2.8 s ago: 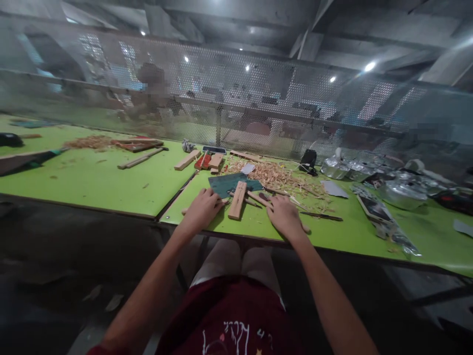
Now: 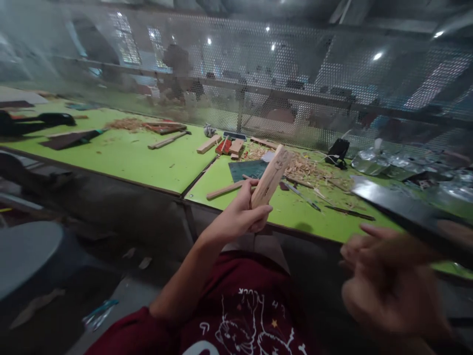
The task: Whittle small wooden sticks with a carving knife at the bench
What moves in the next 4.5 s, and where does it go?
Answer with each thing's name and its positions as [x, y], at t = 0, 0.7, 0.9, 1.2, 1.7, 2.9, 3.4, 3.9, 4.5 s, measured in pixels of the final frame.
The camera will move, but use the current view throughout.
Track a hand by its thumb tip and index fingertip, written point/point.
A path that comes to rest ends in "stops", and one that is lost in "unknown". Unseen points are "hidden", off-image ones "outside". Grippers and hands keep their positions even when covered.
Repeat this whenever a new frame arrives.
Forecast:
wooden-handled hammer: [414, 237] [305, 222] [307, 227] [301, 225] [295, 217] [285, 233] [290, 223] [308, 238] [317, 226]
flat grooved wooden block: [269, 179] [274, 188] [278, 192] [275, 192] [274, 197] [278, 211] [275, 212] [267, 213] [270, 210]
left hand: [276, 207]/[266, 190] [276, 216]/[270, 196] [279, 221]/[274, 202] [280, 222]/[274, 202] [273, 198]/[269, 206] [272, 201]/[264, 213] [263, 202]/[258, 210] [261, 216]/[260, 211] [262, 217]/[256, 214]
right hand: [326, 243]/[331, 217] [306, 234]/[295, 223] [305, 236]/[306, 241] [297, 232]/[303, 239] [293, 224]/[300, 236] [280, 237]/[280, 238] [287, 228]/[285, 226] [285, 222]/[277, 206] [300, 210]/[300, 210]

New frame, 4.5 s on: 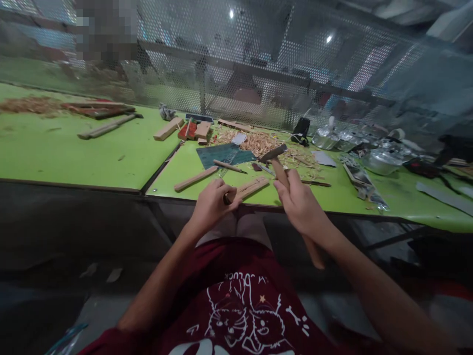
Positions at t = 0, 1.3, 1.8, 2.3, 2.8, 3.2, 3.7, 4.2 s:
wooden-handled hammer: [290, 197] [319, 174] [323, 176] [329, 181] stops
round wooden stick: [197, 178] [197, 178] [197, 178] [197, 178] [197, 178] [197, 178] [202, 171] [238, 190]
left hand: [240, 198]/[235, 196] [232, 193]/[233, 184] [228, 190]/[231, 181] [227, 189]/[232, 179] [229, 190]/[233, 174] [225, 188]/[229, 178] [199, 176]/[200, 177] [234, 198]/[237, 190]
right hand: [274, 185]/[274, 186] [306, 169]/[306, 162] [312, 167]/[312, 167] [281, 182]/[276, 178] [282, 183]/[276, 182] [286, 182]/[283, 181] [290, 180]/[287, 179] [261, 194]/[256, 191]

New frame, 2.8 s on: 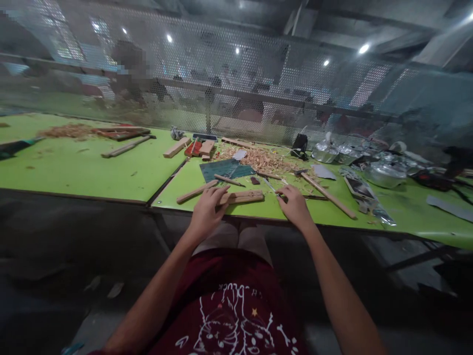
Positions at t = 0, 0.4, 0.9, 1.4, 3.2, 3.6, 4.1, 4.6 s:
round wooden stick: [197, 192] [197, 192] [202, 184] [231, 201] [254, 214] [242, 224] [242, 232] [235, 229]
slim carving knife: [315, 197] [315, 197] [315, 197] [315, 197] [315, 197] [315, 197] [315, 197] [290, 187]
left hand: [226, 202]/[230, 187] [222, 199]/[226, 191] [199, 189]/[200, 190] [228, 209]/[233, 202] [240, 234]/[241, 241] [248, 242]/[254, 231] [245, 227]/[251, 230] [240, 224]/[242, 229]
right hand: [279, 196]/[274, 194] [283, 194]/[280, 193] [286, 192]/[284, 192] [254, 206]/[251, 202] [250, 197]/[250, 203] [239, 213]/[239, 217] [305, 192]/[300, 192] [305, 186]/[301, 185]

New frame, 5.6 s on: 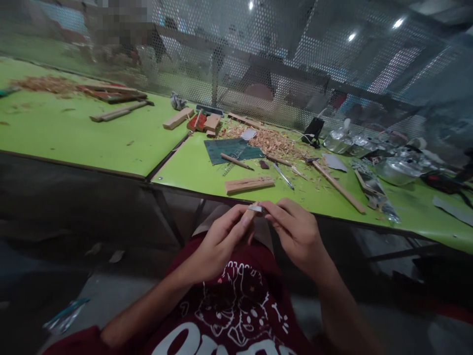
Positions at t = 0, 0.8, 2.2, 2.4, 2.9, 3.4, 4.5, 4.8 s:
round wooden stick: [248, 219] [245, 219] [239, 211] [243, 211] [242, 209] [242, 208] [244, 213] [244, 212]
slim carving knife: [264, 210] [258, 213] [274, 200] [259, 212] [255, 212] [252, 211] [260, 211] [260, 209]
left hand: [252, 217]/[258, 222] [250, 216]/[256, 222] [244, 207]/[241, 224] [247, 209]/[246, 225] [244, 205]/[243, 223] [243, 202]/[234, 225] [244, 205]/[238, 232] [244, 204]/[236, 232]
right hand: [269, 216]/[253, 204] [268, 221]/[250, 209] [270, 207]/[264, 195] [256, 217]/[252, 206] [252, 215]/[250, 207] [252, 214]/[251, 205] [257, 214]/[253, 208] [256, 213]/[254, 208]

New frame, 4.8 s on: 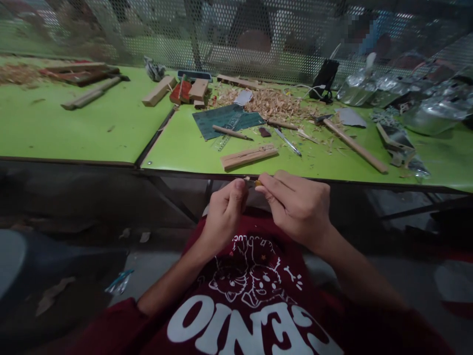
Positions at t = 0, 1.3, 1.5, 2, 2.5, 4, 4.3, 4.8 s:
round wooden stick: [245, 187] [244, 183] [243, 186] [244, 187] [245, 192] [245, 198] [244, 202] [242, 203]
slim carving knife: [256, 182] [253, 184] [254, 182] [255, 182] [255, 188] [257, 189] stops
left hand: [243, 179]/[239, 210] [241, 178]/[241, 200] [241, 177]/[236, 203] [243, 177]/[235, 206] [242, 179]/[236, 212] [242, 178]/[234, 208] [245, 184]/[239, 213] [243, 183]/[237, 215]
right hand: [258, 187]/[256, 182] [255, 187]/[255, 181] [256, 186]/[256, 178] [257, 186]/[256, 178] [256, 192]/[254, 185] [259, 192]/[256, 185] [259, 198]/[254, 191] [258, 196]/[255, 188]

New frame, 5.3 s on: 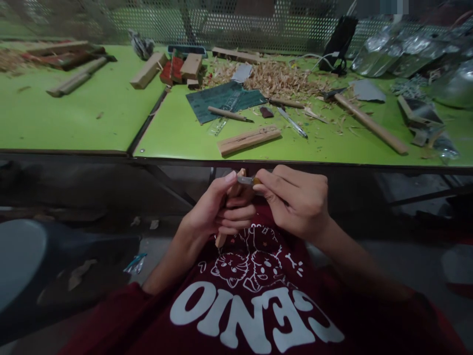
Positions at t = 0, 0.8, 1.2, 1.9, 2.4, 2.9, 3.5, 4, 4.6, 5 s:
round wooden stick: [231, 205] [231, 205] [230, 206] [231, 204] [235, 202] [242, 200] [243, 187] [243, 175] stops
slim carving knife: [255, 180] [252, 181] [253, 177] [252, 177] [274, 145] [258, 173] [255, 173] stops
left hand: [238, 168]/[229, 204] [234, 167]/[231, 207] [237, 161]/[230, 205] [237, 161]/[230, 203] [248, 164]/[244, 195] [252, 175]/[254, 173] [249, 173]/[249, 180] [246, 172]/[240, 188] stops
right hand: [258, 186]/[252, 179] [254, 184]/[250, 178] [255, 182]/[250, 175] [253, 181]/[250, 178] [276, 150]/[271, 150] [261, 179]/[255, 176] [257, 176]/[252, 171] [253, 177]/[252, 168] stops

